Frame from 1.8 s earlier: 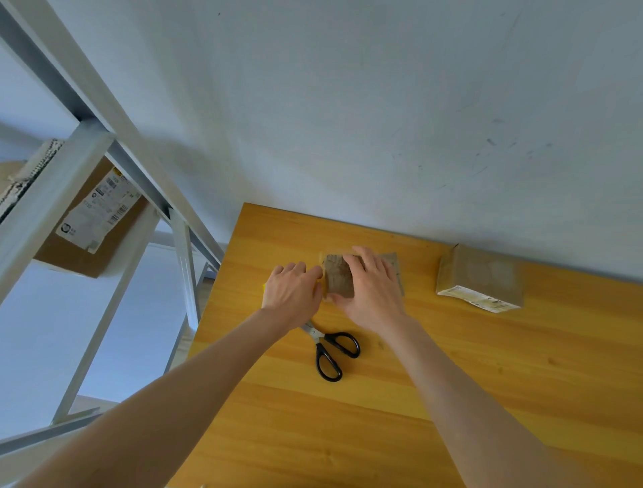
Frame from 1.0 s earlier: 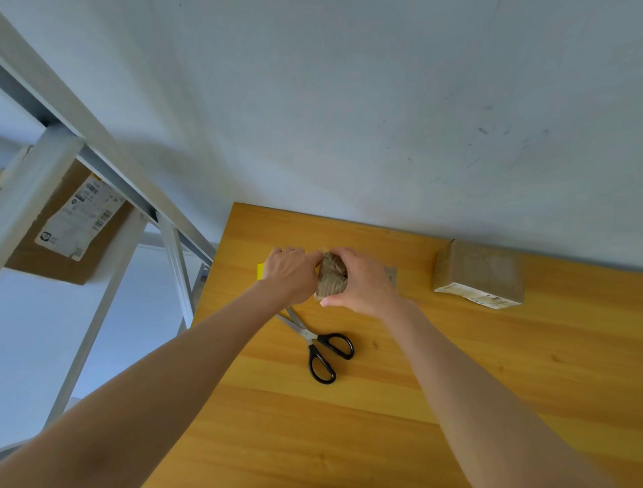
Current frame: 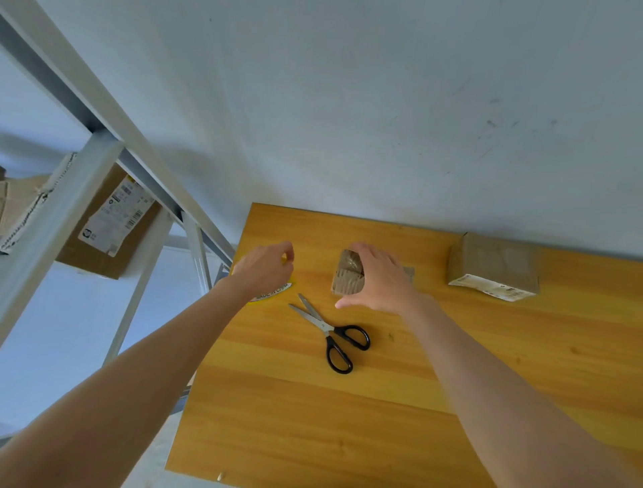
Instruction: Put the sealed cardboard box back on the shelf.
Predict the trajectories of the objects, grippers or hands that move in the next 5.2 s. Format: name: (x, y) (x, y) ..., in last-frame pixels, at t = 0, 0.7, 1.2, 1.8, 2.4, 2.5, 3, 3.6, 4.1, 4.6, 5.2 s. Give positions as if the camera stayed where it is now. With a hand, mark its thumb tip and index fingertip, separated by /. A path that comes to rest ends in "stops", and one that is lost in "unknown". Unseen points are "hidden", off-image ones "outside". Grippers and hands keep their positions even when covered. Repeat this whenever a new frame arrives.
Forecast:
yellow tape roll: (270, 285) (304, 314) (290, 308) (293, 286) (299, 287) (300, 287) (300, 289) (303, 288) (295, 291) (296, 291) (287, 294)
left hand: (289, 256)/(292, 259) (319, 282)/(334, 288) (324, 301)/(286, 288) (328, 282)/(291, 282) (326, 281)/(298, 283) (326, 283)/(297, 284) (328, 283)/(307, 270) (327, 282)/(311, 269) (305, 293)/(316, 282) stops
right hand: (333, 302)/(351, 244) (334, 288)/(326, 289) (369, 300)/(364, 317) (387, 280)/(386, 291) (382, 287)/(383, 286) (381, 289)/(383, 287) (377, 291)/(386, 288) (341, 301)/(342, 270) (338, 323)/(342, 284) (341, 336)/(340, 325) (349, 358)/(356, 337)

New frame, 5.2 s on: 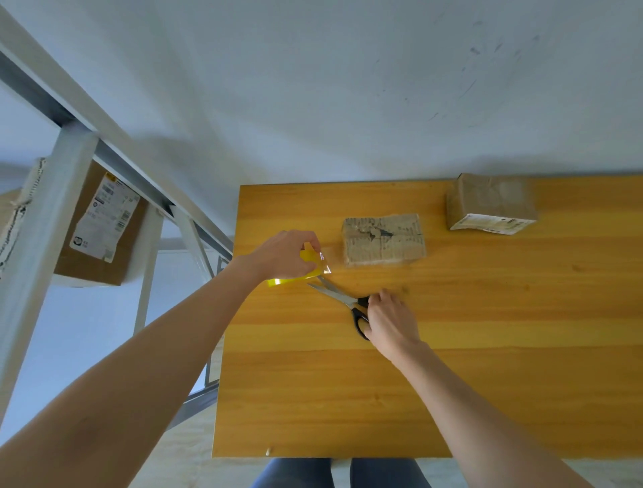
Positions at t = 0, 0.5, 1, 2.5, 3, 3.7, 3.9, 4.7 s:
yellow tape roll: (298, 266) (297, 267) (297, 274) (275, 258) (279, 261) (286, 302) (281, 295) (281, 295)
black-handled scissors: (355, 305) (364, 326) (344, 296) (366, 296) (360, 299) (367, 302) (368, 300) (366, 315)
left hand: (315, 263)/(321, 250) (315, 260)/(323, 247) (319, 261)/(324, 255) (306, 263)/(302, 263) (306, 274)/(316, 254) (307, 272)/(309, 259) (326, 238)/(345, 224) (341, 241)/(354, 223)
right hand: (369, 317)/(372, 297) (345, 343)/(380, 344) (329, 294)/(338, 324) (346, 297)/(374, 330) (339, 305)/(379, 327) (351, 310)/(386, 317) (352, 311)/(387, 313) (356, 327)/(387, 307)

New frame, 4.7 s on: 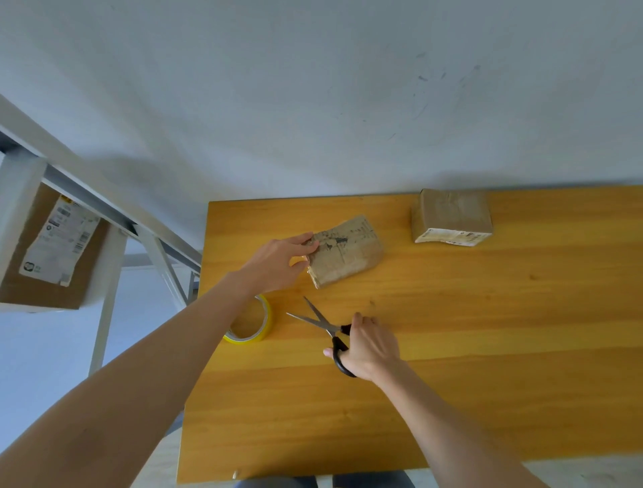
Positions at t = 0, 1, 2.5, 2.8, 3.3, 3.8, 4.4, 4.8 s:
small torn cardboard box: (345, 252) (353, 254) (345, 257) (345, 257) (353, 258) (349, 258) (350, 259) (362, 260)
left hand: (306, 258)/(320, 239) (320, 280)/(330, 246) (336, 285)/(327, 242) (329, 279)/(325, 244) (340, 282)/(316, 213) (316, 233)/(322, 228) (306, 233)/(300, 227) (248, 299)/(262, 289)
right hand: (323, 342)/(354, 321) (352, 377)/(355, 345) (333, 287)/(342, 239) (333, 283)/(345, 237) (336, 285)/(354, 212) (366, 241)/(375, 225) (369, 239)/(384, 216) (312, 312)/(313, 287)

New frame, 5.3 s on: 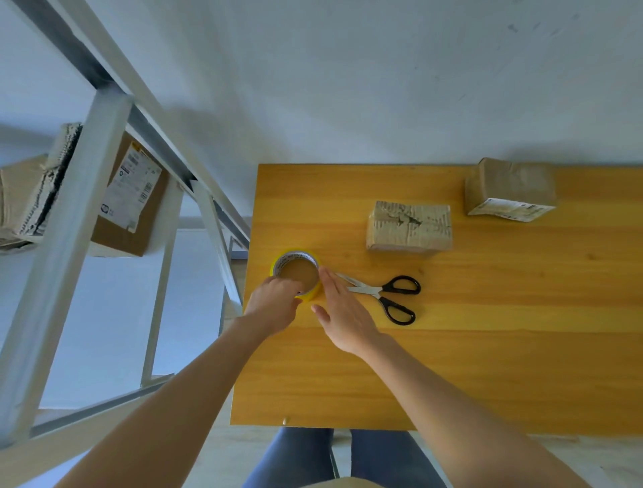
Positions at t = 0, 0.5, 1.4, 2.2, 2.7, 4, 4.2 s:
yellow tape roll: (295, 276) (310, 262) (347, 246) (351, 219) (356, 208) (352, 193) (354, 200)
left hand: (299, 294)/(302, 287) (316, 254)/(319, 248) (331, 266)/(348, 251) (353, 220)/(357, 231) (358, 210)/(367, 214) (356, 189)/(364, 194) (367, 212)/(365, 195)
right hand: (314, 299)/(321, 261) (312, 266)/(318, 234) (367, 213)/(361, 213) (366, 208)/(355, 211) (369, 239)/(360, 204) (378, 190)/(375, 176) (382, 194)/(381, 184)

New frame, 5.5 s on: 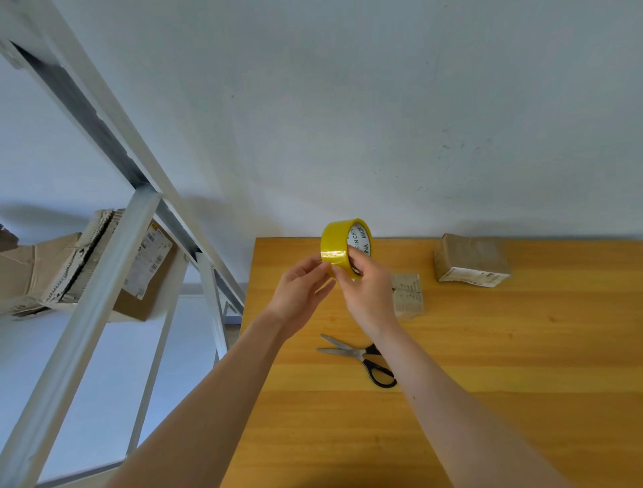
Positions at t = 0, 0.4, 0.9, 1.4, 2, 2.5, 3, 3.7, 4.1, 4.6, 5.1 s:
yellow tape roll: (346, 248) (347, 254) (349, 250) (350, 244) (344, 248) (336, 259) (340, 258) (337, 270) (338, 257) stops
left hand: (327, 267)/(337, 258) (338, 281)/(346, 260) (342, 279)/(342, 255) (333, 265)/(338, 257) (350, 285)/(319, 233) (351, 294)/(324, 233) (352, 293)/(325, 233) (344, 287)/(335, 255) (349, 289)/(321, 232) (352, 297)/(328, 234) (351, 296)/(325, 236)
right hand: (334, 264)/(327, 249) (335, 263)/(341, 256) (334, 265)/(337, 249) (344, 251)/(334, 251) (346, 257)/(333, 250) (340, 268)/(330, 258) (333, 272)/(331, 257) (335, 265)/(320, 259) (334, 255)/(324, 255) (338, 262)/(328, 264) (334, 262)/(326, 252)

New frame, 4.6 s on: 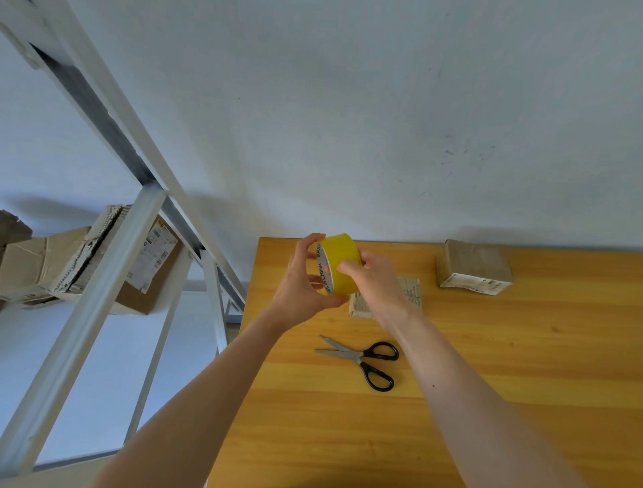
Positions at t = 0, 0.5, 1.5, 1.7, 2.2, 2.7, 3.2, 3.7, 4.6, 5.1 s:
left hand: (348, 299)/(327, 235) (348, 297)/(324, 237) (345, 298)/(322, 239) (345, 300)/(322, 243) (345, 304)/(320, 245) (345, 305)/(322, 245) (341, 305)/(318, 249) (340, 302)/(318, 245) (340, 308)/(321, 248) (340, 307)/(324, 248)
right hand: (336, 263)/(326, 265) (332, 263)/(324, 253) (325, 264)/(323, 254) (326, 272)/(321, 258) (332, 282)/(324, 261) (343, 294)/(328, 261) (324, 274)/(319, 261) (327, 265)/(320, 258) (338, 293)/(326, 267) (332, 276)/(322, 267)

